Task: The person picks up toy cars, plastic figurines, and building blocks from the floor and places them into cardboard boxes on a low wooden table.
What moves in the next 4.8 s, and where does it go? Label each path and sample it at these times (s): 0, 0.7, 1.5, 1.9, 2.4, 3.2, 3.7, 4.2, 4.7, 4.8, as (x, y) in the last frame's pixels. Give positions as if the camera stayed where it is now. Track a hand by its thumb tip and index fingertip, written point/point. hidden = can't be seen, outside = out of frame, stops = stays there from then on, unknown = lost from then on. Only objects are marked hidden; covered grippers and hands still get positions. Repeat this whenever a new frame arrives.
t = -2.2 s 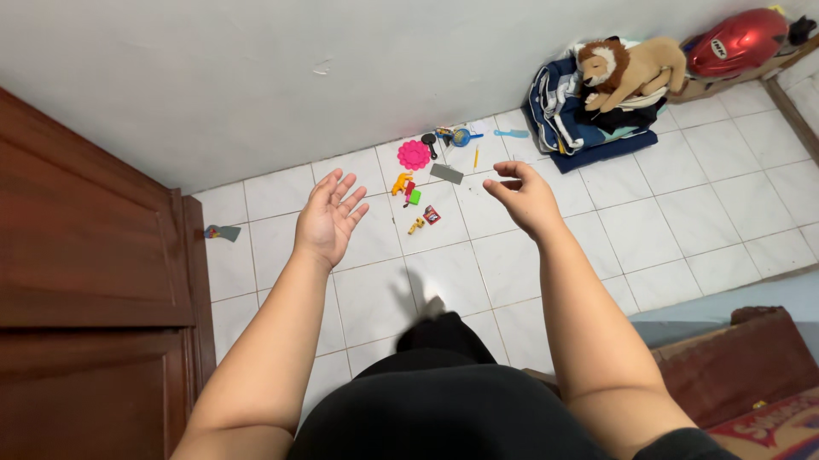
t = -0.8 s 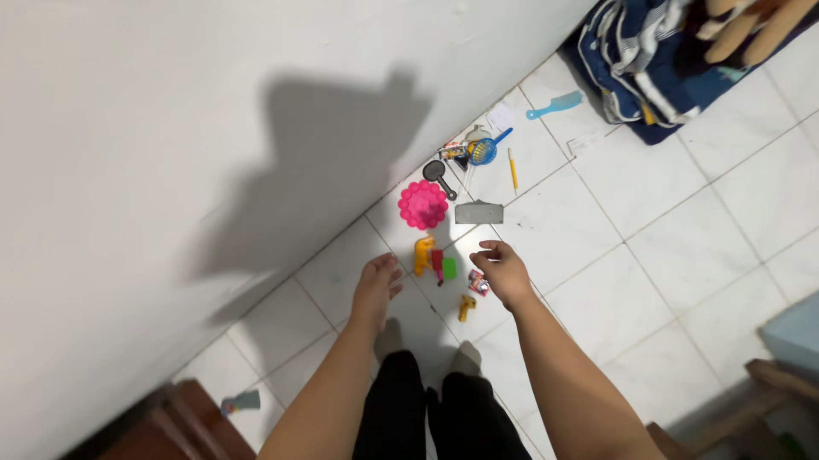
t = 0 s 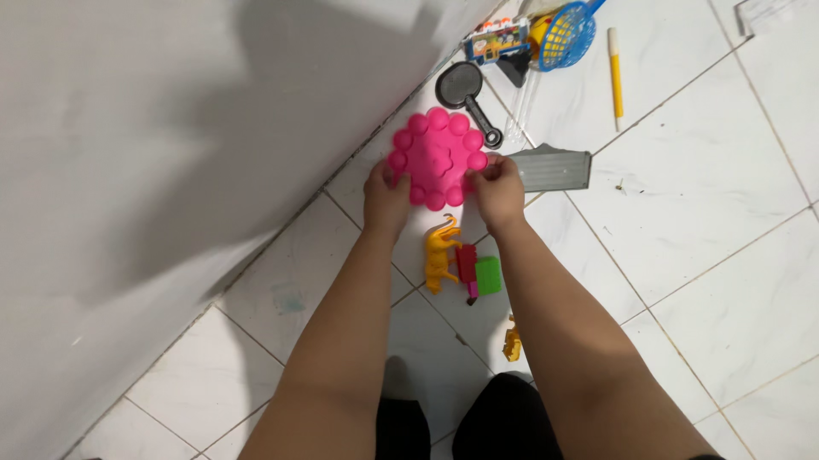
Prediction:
pink flower-shaped plastic toy: (438, 158) outside hidden hidden hidden hidden hidden hidden hidden hidden
left hand: (406, 175)/(392, 158) outside/(437, 446) unknown
right hand: (469, 173)/(483, 163) outside unknown

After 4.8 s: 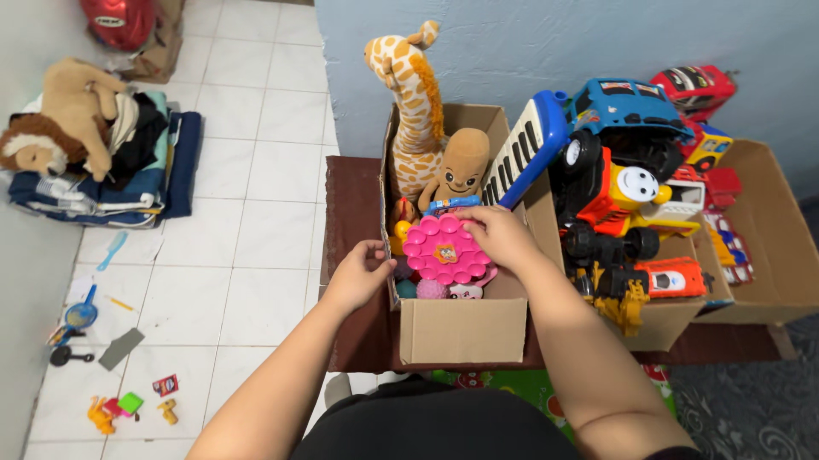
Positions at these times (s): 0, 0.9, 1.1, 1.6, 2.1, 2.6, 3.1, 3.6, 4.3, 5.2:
pink flower-shaped plastic toy: (447, 250) (465, 271) (469, 272) (461, 275) stops
small pink building block: (121, 426) (121, 426) (121, 426) (121, 426) (121, 426) (121, 426) (121, 426) (121, 426) (121, 426) (73, 438)
left hand: (394, 264)/(381, 248) (391, 268)/(382, 255) (390, 269)/(381, 258) (283, 325)/(276, 312) outside outside outside outside outside (94, 409)/(84, 416)
right hand: (465, 229)/(459, 217) (483, 243)/(473, 236) (486, 244)/(474, 233) (393, 259)/(380, 240) (70, 438)/(58, 418) outside outside outside outside (105, 415)/(105, 392)

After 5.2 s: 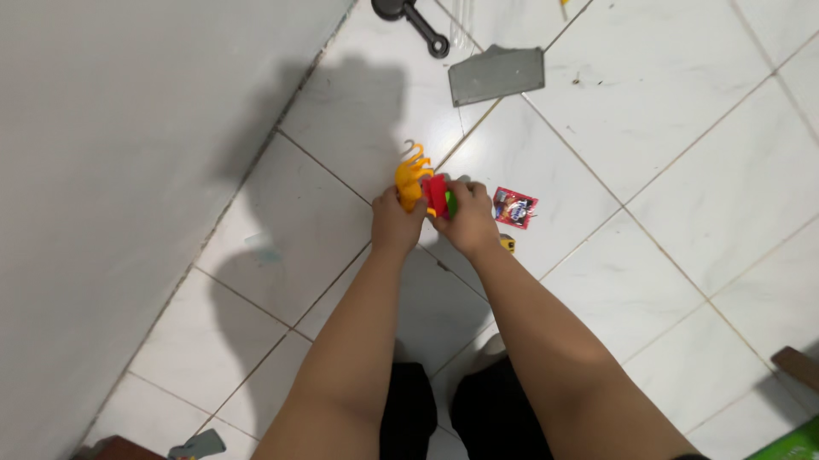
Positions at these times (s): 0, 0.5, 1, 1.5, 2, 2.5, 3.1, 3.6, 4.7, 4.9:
yellow-orange animal figurine: (409, 179) (437, 263) hidden hidden hidden hidden hidden hidden hidden hidden
red building block: (435, 194) (502, 305) hidden hidden hidden hidden hidden hidden hidden hidden
green building block: (452, 202) (525, 338) hidden hidden hidden hidden hidden hidden hidden hidden
small pink building block: (429, 327) outside hidden hidden hidden hidden hidden hidden hidden hidden
left hand: (424, 199)/(396, 185) (466, 371)/(459, 321) unknown
right hand: (432, 224)/(447, 182) outside/(507, 348) unknown

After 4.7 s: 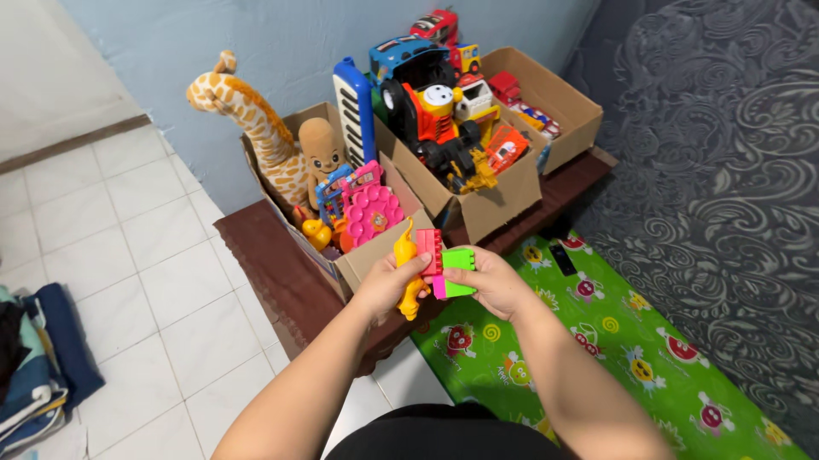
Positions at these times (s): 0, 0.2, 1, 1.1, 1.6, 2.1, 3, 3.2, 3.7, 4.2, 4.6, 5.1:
yellow-orange animal figurine: (408, 270) (372, 244) (386, 167) (388, 166) (328, 154) (308, 176) (337, 186) stops
red building block: (430, 250) (392, 227) (378, 169) (378, 172) (381, 132) (373, 129) (329, 171) (324, 168) (304, 177) (310, 176) (317, 176) (315, 172)
green building block: (458, 272) (442, 238) (400, 167) (398, 166) (402, 122) (395, 120) (351, 172) (347, 169) (362, 146) (352, 144) (345, 149) (343, 151)
small pink building block: (439, 286) (424, 252) (402, 187) (400, 186) (399, 138) (389, 137) (349, 193) (341, 190) (350, 166) (342, 164) (337, 169) (336, 171)
left hand: (424, 257)/(429, 262) (392, 232)/(399, 237) (389, 188)/(380, 185) (391, 188)/(381, 183) (294, 185)/(311, 174) (332, 206)/(307, 207) (337, 172)/(326, 170) (320, 174)/(334, 167) (307, 177)/(303, 170) (316, 178)/(301, 166) (315, 172)/(303, 161) (314, 169)/(301, 157)
right hand: (448, 271)/(441, 260) (435, 238)/(424, 231) (400, 163)/(374, 161) (395, 160)/(373, 162) (403, 109)/(378, 120) (395, 108)/(370, 117) (348, 162)/(334, 162) (346, 161)/(332, 167) (359, 139)/(349, 136) (344, 140)/(337, 140) (336, 148)/(330, 147) (333, 150)/(329, 150)

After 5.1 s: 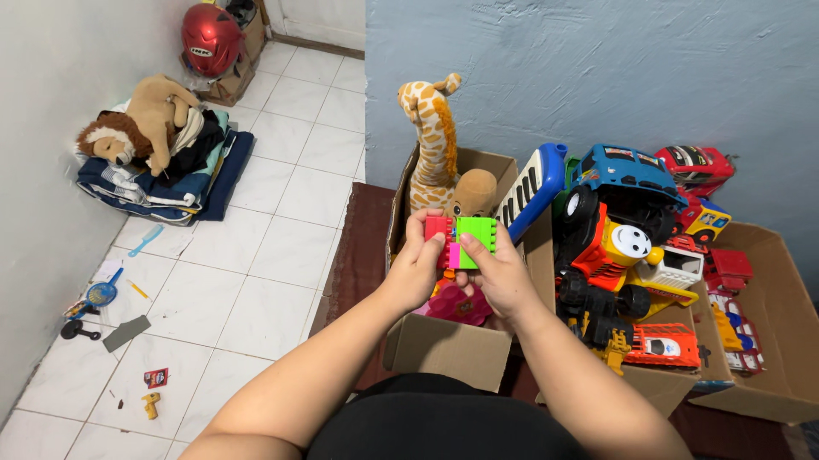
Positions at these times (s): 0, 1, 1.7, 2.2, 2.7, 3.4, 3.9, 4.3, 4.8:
red building block: (438, 239) hidden (512, 232) (468, 245) (467, 243) (483, 232) (444, 211) (436, 217) (412, 218)
green building block: (476, 243) (456, 245) (425, 250) (438, 251) (441, 248) (461, 244) (445, 237) (443, 243) (431, 236)
small pink building block: (454, 256) (436, 258) hidden hidden hidden (446, 263) (457, 257) (449, 262) (446, 256)
left hand: (438, 237)/(438, 215) (428, 221)/(465, 229) (416, 218)/(421, 227) (436, 234)/(435, 226) (432, 226)/(436, 224) (418, 225)/(439, 221) (432, 236)/(430, 231) (436, 235)/(429, 230) (430, 216)/(433, 227)
right hand: (468, 238)/(466, 230) (454, 238)/(459, 220) (514, 225)/(511, 205) (467, 240)/(462, 220) (467, 238)/(464, 218) (479, 228)/(466, 207) (478, 236)/(467, 216) (461, 256)/(458, 231) (454, 259)/(443, 254)

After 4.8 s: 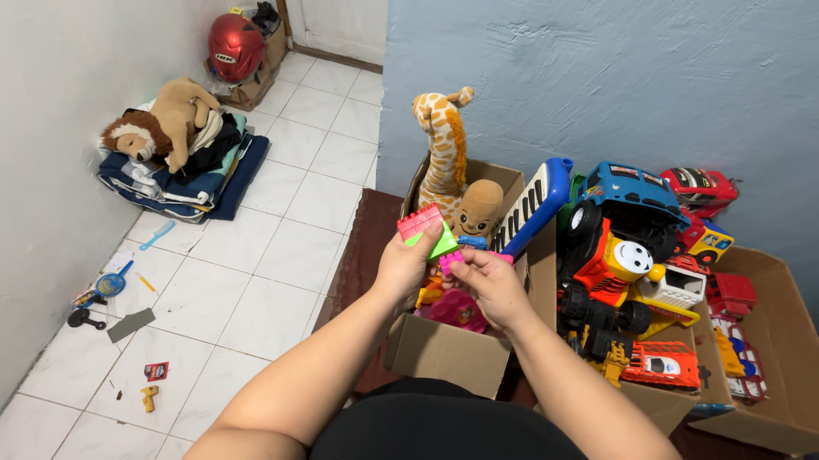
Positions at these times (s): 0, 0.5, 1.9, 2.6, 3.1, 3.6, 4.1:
red building block: (420, 222) (432, 241) (453, 263) (449, 257) (447, 247) stops
green building block: (436, 241) (431, 269) (445, 287) (444, 281) (447, 268) stops
small pink building block: (450, 262) (504, 233) (460, 246) (461, 244) (454, 232) stops
left hand: (437, 222)/(440, 233) (437, 251)/(431, 233) (458, 275)/(456, 253) (451, 269)/(450, 253) (453, 255)/(446, 240) (453, 264)/(443, 254) (426, 255)/(424, 245)
right hand: (458, 265)/(447, 260) (518, 237)/(516, 231) (472, 251)/(469, 241) (473, 251)/(468, 242) (445, 286)/(455, 224) (450, 284)/(458, 233) (456, 260)/(460, 229)

